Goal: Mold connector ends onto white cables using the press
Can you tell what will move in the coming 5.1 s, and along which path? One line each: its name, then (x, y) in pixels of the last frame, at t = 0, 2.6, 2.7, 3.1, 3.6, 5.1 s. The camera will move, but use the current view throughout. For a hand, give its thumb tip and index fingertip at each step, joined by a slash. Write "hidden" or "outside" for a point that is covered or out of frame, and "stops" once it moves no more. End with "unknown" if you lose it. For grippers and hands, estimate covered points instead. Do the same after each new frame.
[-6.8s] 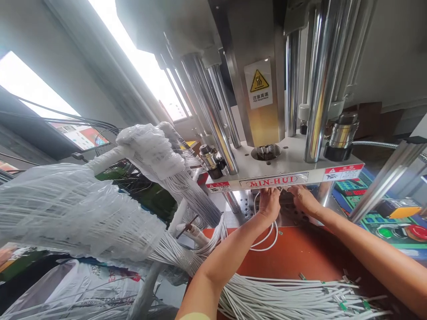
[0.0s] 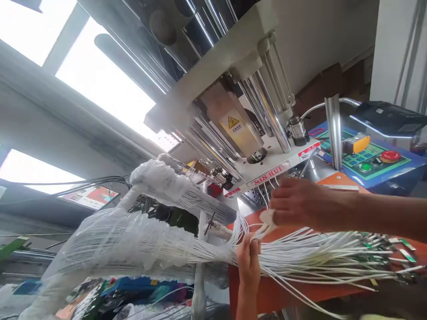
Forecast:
small bunch of white cables: (262, 240) (299, 272) (299, 269) (296, 246) (307, 247) (305, 249)
metal connector fixture bar: (334, 187) (334, 187) (334, 187) (327, 188) (322, 189) (317, 200)
left hand: (258, 241)/(264, 251) (323, 245)/(314, 224) (321, 236)/(320, 229) (316, 233)/(322, 234) (337, 225)/(334, 232) (319, 212)/(322, 213)
right hand: (282, 207)/(283, 214) (320, 227)/(317, 236) (320, 223)/(315, 227) unknown

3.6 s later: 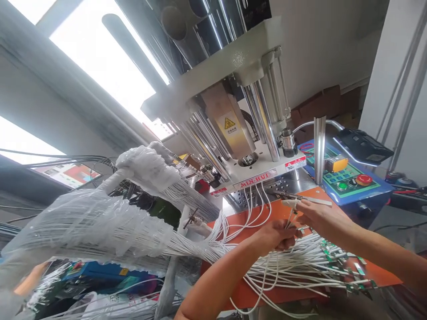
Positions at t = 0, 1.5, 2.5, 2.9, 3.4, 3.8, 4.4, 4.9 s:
metal connector fixture bar: (299, 198) (294, 208) stops
left hand: (303, 232)/(301, 239) (293, 219)/(295, 221) (278, 205)/(278, 208) (279, 204)/(273, 197) (280, 206)/(281, 205) (286, 216)/(289, 216) stops
right hand: (297, 211)/(288, 199) (298, 217)/(295, 215) (293, 220)/(289, 209) (293, 220)/(291, 211) (293, 220)/(292, 213) (295, 220)/(297, 216) (295, 219)/(295, 214) (295, 219)/(291, 209)

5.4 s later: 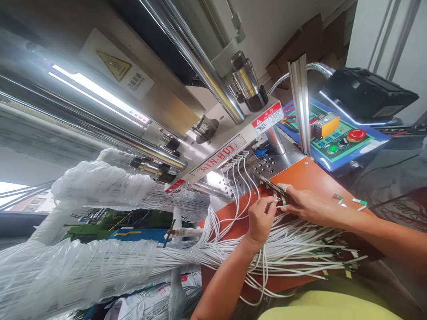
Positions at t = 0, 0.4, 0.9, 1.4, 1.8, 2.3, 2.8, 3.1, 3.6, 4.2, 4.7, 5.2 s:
small bunch of white cables: (264, 251) (264, 250) (264, 250) (264, 249) (262, 233) (262, 234) (263, 237) (263, 237) (264, 237) (262, 236) (261, 234) (260, 231)
left hand: (273, 203)/(277, 201) (273, 204)/(278, 202) (273, 204)/(278, 201) (274, 202)/(278, 199) (258, 189)/(262, 189) (264, 191)/(265, 194) (266, 194)/(269, 196) (266, 195)/(269, 197) (266, 192)/(268, 194) (261, 197)/(256, 194) (250, 193)/(250, 189) (258, 189)/(262, 189)
right hand: (283, 206)/(289, 202) (284, 206)/(286, 200) (284, 206)/(287, 201) (283, 206)/(283, 199) (282, 207)/(277, 194) (282, 206)/(277, 192) (283, 207)/(277, 192) (283, 207)/(279, 194) (281, 206)/(282, 200) (282, 207)/(278, 193) stops

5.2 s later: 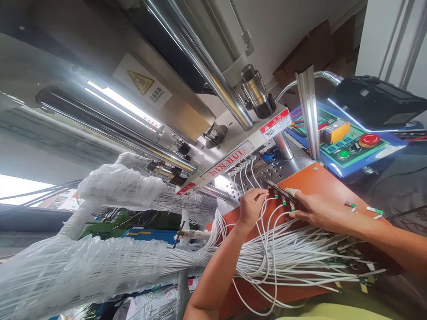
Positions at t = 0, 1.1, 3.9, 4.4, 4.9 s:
small bunch of white cables: (246, 180) (246, 180) hidden hidden (253, 211)
small bunch of white cables: (268, 236) (272, 235) (283, 217) stops
metal connector fixture bar: (288, 195) (288, 196) (300, 199) stops
right hand: (291, 211)/(286, 199) (291, 213)/(286, 200) (280, 168)/(275, 164) (243, 158)/(250, 159) (250, 161)/(246, 159)

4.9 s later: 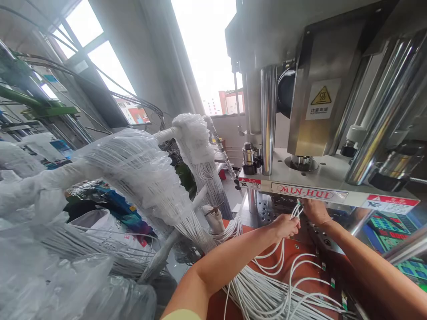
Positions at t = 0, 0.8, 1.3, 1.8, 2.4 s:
small bunch of white cables: (279, 247) (237, 217) (235, 217) (237, 227) (237, 227)
small bunch of white cables: (296, 280) (296, 280) (296, 280) (288, 290) (279, 282)
metal connector fixture bar: (335, 277) (335, 277) (335, 277) (346, 291) (337, 293)
metal connector fixture bar: hidden hidden (351, 255) (339, 250) (343, 260)
left hand: (302, 215)/(300, 226) (234, 183)/(230, 189) (229, 189)/(226, 192) (321, 266)/(332, 254) (314, 259)/(324, 251)

